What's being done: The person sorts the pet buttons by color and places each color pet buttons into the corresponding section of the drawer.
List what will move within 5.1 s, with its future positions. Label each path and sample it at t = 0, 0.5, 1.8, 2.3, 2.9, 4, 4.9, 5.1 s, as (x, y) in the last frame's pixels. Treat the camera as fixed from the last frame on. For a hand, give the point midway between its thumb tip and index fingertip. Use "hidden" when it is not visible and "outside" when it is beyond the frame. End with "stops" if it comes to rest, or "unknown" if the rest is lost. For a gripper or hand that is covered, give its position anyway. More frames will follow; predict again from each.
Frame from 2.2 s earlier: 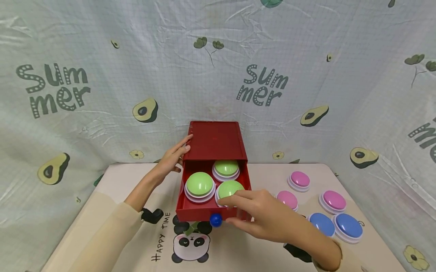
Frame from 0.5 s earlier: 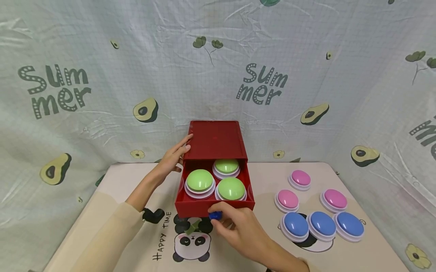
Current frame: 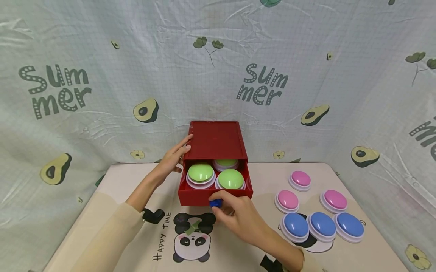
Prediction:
red drawer with blue knob: (215, 186) (215, 181) (216, 170) stops
red drawer with blue knob: hidden hidden (214, 183) (214, 183) (214, 183) (215, 183) (216, 190) (216, 195)
right hand: (208, 207) (208, 199) (209, 179) (209, 174) (209, 173) (210, 188) (211, 206) (211, 214)

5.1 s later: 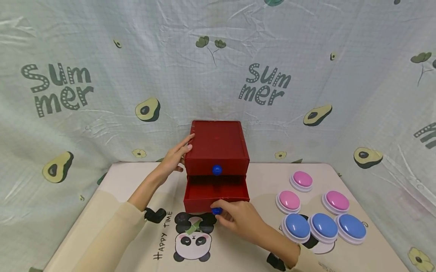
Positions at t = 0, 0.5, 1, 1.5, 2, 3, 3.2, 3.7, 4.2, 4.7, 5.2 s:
red drawer with blue knob: (217, 195) (217, 204) (217, 209) stops
right hand: (211, 214) (210, 235) (209, 245) (210, 250) (211, 248) (269, 170) (278, 165) (292, 162) (299, 163) (299, 170) (293, 178)

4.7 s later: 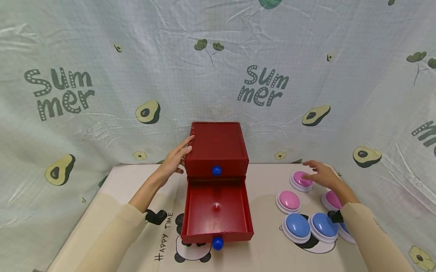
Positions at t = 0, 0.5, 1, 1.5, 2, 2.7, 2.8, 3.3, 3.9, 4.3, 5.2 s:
pink pet button: (302, 181) (302, 180) (301, 179) (302, 174) (296, 167) (277, 168) (273, 169) (246, 184) (216, 198) (205, 207) (203, 211)
right hand: (299, 171) (293, 179) (294, 179) (294, 172) (288, 165) (270, 168) (266, 170) (239, 187) (210, 201) (199, 209) (197, 213)

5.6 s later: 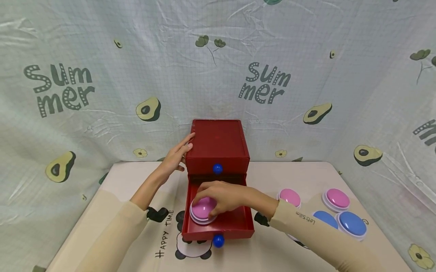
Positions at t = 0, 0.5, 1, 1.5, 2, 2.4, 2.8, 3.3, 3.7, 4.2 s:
right hand: (198, 212) (199, 213) (199, 212) (202, 209) (227, 194) (259, 182) (278, 185) (283, 197) stops

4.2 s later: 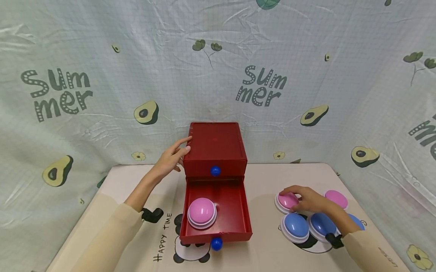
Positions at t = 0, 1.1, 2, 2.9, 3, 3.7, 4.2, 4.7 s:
pink pet button: (287, 202) (287, 201) (286, 187) (247, 185) (241, 186) (229, 195) (225, 195) (224, 194)
right hand: (282, 202) (280, 202) (280, 188) (244, 187) (238, 189) (223, 197) (220, 197) (218, 198)

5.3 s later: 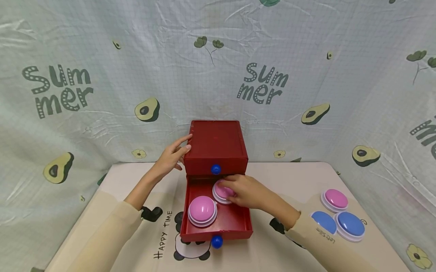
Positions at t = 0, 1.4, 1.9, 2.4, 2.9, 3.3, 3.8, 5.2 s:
pink pet button: (335, 200) (335, 200) (335, 200) (335, 200) (335, 200) (335, 200) (337, 196) (317, 177)
right hand: (220, 194) (231, 187) (264, 172) (300, 172) (320, 183) (325, 191) (327, 195) (306, 179)

